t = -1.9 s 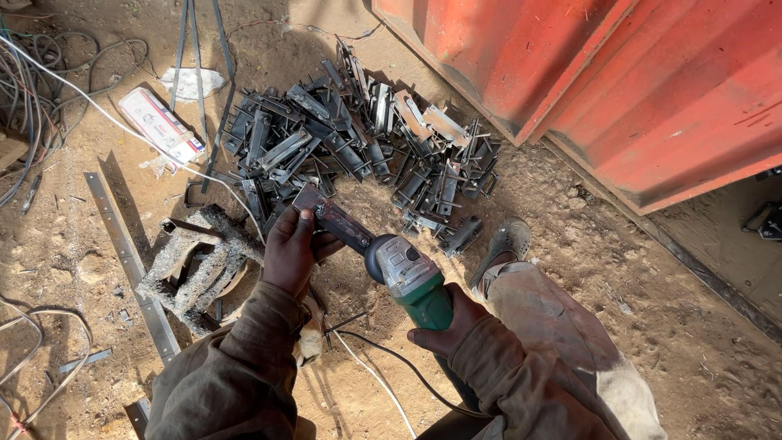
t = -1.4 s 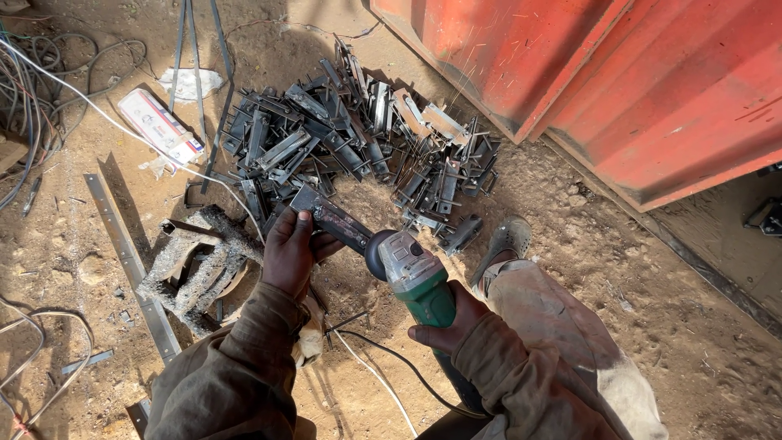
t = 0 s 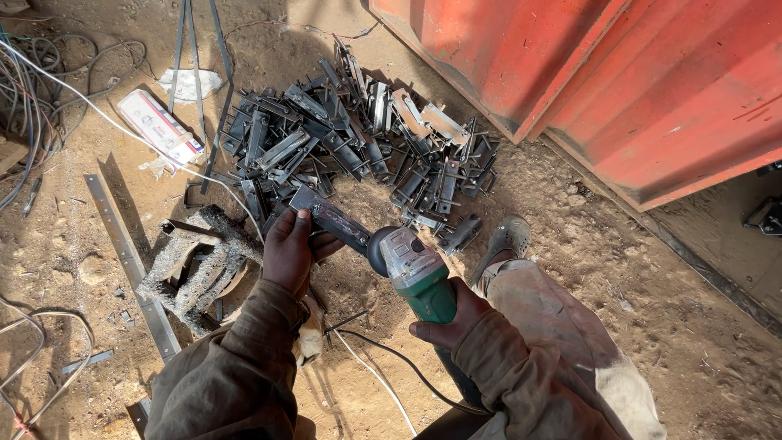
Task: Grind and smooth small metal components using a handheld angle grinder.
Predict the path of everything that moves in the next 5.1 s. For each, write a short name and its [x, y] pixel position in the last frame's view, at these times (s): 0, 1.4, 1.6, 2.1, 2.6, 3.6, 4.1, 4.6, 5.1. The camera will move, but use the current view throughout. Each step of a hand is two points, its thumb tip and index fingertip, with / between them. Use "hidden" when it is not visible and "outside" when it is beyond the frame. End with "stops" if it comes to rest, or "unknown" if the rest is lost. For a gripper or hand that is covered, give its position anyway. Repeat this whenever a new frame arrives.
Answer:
steel angle bracket with pins: [331, 219] [345, 225] [352, 228] [361, 232] [361, 232] [334, 236] [353, 250] [353, 248] [368, 254]
left hand: [305, 211]/[316, 213] [331, 220]/[340, 224] [326, 218]/[347, 223] [330, 226]/[358, 235] [337, 226]/[359, 234] [333, 236]/[326, 225] [357, 258]/[348, 261] [365, 260]/[359, 256] [368, 266]/[360, 265]

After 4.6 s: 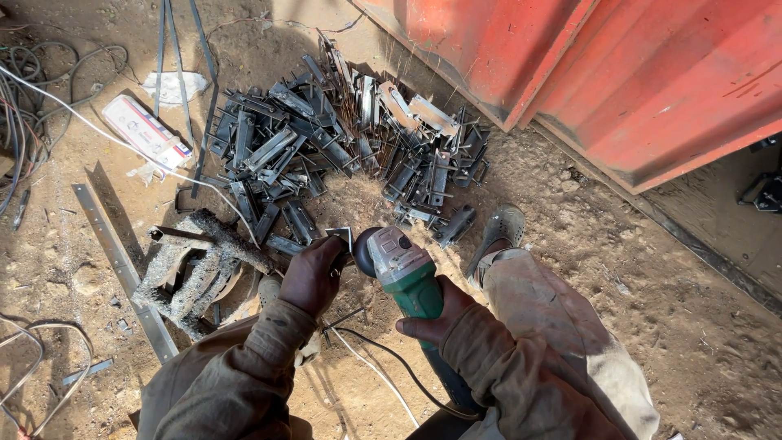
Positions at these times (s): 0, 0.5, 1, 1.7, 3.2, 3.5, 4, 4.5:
green and silver angle grinder: [413, 287] [424, 272] [421, 280] [420, 280] [421, 280] [418, 281] [419, 283] [424, 276]
steel angle bracket with pins: [341, 244] [357, 250] [350, 244] [348, 241] [343, 238] [342, 239] [356, 254] [367, 263]

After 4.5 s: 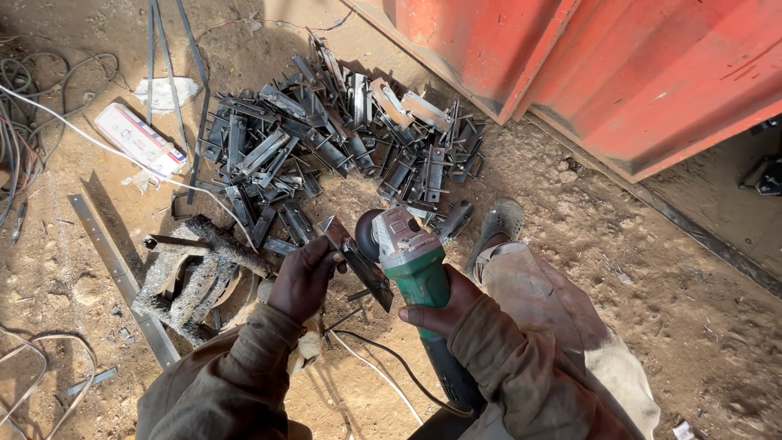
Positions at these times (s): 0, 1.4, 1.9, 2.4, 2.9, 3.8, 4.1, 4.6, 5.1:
steel angle bracket with pins: [358, 263] [337, 241] [350, 255] [345, 250] [335, 243] [330, 235] [334, 239] [327, 234] [323, 231]
left hand: [343, 253]/[341, 267] [339, 251]/[336, 260] [348, 253]/[351, 257] [345, 255]/[343, 257] [347, 250]/[341, 254] [333, 248]/[335, 251] [342, 252]/[343, 252] [316, 240]/[319, 238] [315, 240]/[318, 236]
right hand: [397, 312]/[417, 281] [395, 317]/[413, 288] [395, 316]/[410, 286] [398, 313]/[413, 286] [396, 315]/[411, 286] [392, 320]/[402, 293] [392, 317]/[403, 289] [401, 309]/[418, 284] [399, 306]/[418, 287]

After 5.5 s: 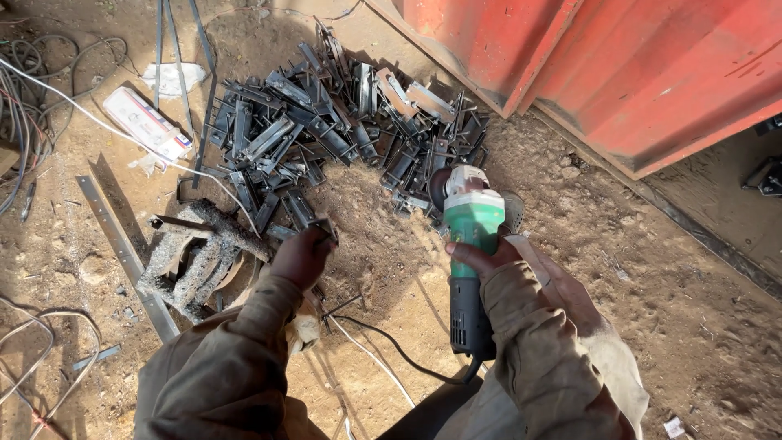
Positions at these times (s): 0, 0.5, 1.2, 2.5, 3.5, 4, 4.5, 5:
green and silver angle grinder: [473, 229] [461, 233] [453, 251] [419, 253] [409, 259] [411, 257] [431, 245] [420, 257]
steel angle bracket with pins: [325, 231] [373, 290] [390, 276] stops
narrow flat steel strip with pin: [342, 306] hidden hidden [356, 236] [354, 249] [354, 249] [343, 229] [345, 230]
left hand: [332, 245]/[331, 243] [367, 289]/[373, 282] [349, 287]/[349, 285] [360, 246]/[357, 254] [355, 255]/[353, 263] [353, 257]/[350, 269] [339, 244]/[343, 244] [347, 240]/[348, 246]
right hand: [425, 237]/[472, 227] [433, 250]/[454, 238] [433, 265]/[449, 239] [402, 284]/[419, 254] [397, 295]/[425, 265] [398, 290]/[425, 262] [405, 273]/[429, 254] [398, 291]/[413, 265]

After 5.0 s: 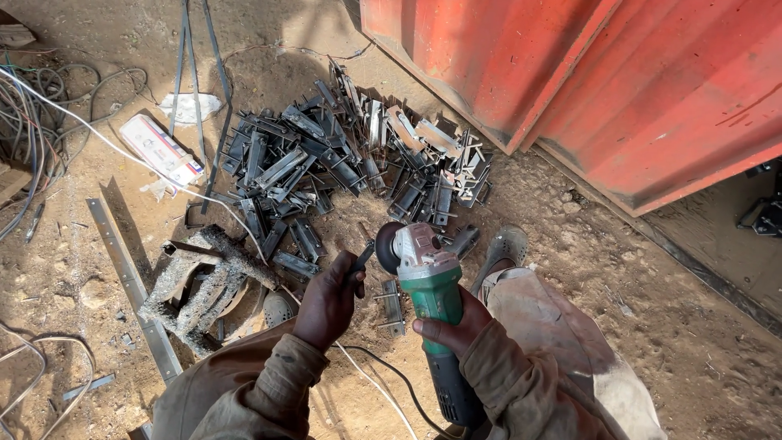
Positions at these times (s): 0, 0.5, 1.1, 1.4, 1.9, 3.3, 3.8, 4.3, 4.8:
narrow flat steel strip with pin: [359, 262] [363, 256] [371, 261] [372, 268] [374, 266] [375, 267] [382, 267] [368, 269] [375, 269]
left hand: [361, 273]/[363, 278] [356, 264]/[368, 276] [360, 270]/[376, 276] [365, 276]/[378, 283] [369, 276]/[371, 293] [371, 280]/[373, 285] stops
right hand: [411, 325]/[424, 299] [424, 315]/[435, 292] [418, 318]/[442, 288] [420, 322]/[448, 291] [425, 315]/[454, 292] [417, 315]/[439, 289] [420, 316]/[448, 287] [411, 321]/[440, 289] [420, 315]/[450, 285]

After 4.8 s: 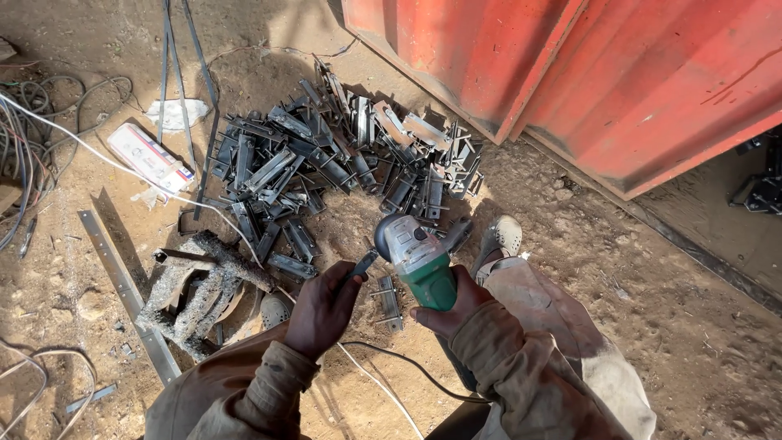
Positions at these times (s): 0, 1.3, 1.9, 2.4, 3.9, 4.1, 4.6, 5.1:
green and silver angle grinder: [426, 275] [421, 286] [395, 303] [398, 303] [403, 297] [404, 297] [414, 288] [409, 293]
narrow flat steel strip with pin: [362, 266] [309, 250] [311, 249] [310, 248] [323, 248] [322, 248] [315, 248] [310, 249]
left hand: [359, 278]/[365, 279] [305, 243]/[310, 241] [309, 244]/[315, 253] [307, 243]/[313, 250] [314, 247]/[316, 246] [315, 246]/[318, 247] [309, 237]/[310, 244] [300, 238]/[301, 250]
right hand: [410, 310]/[439, 279] [400, 318]/[427, 291] [388, 344]/[410, 308] [389, 343]/[416, 306] [393, 337]/[415, 300] [394, 335]/[415, 299] [398, 324]/[427, 295] [395, 327]/[425, 295]

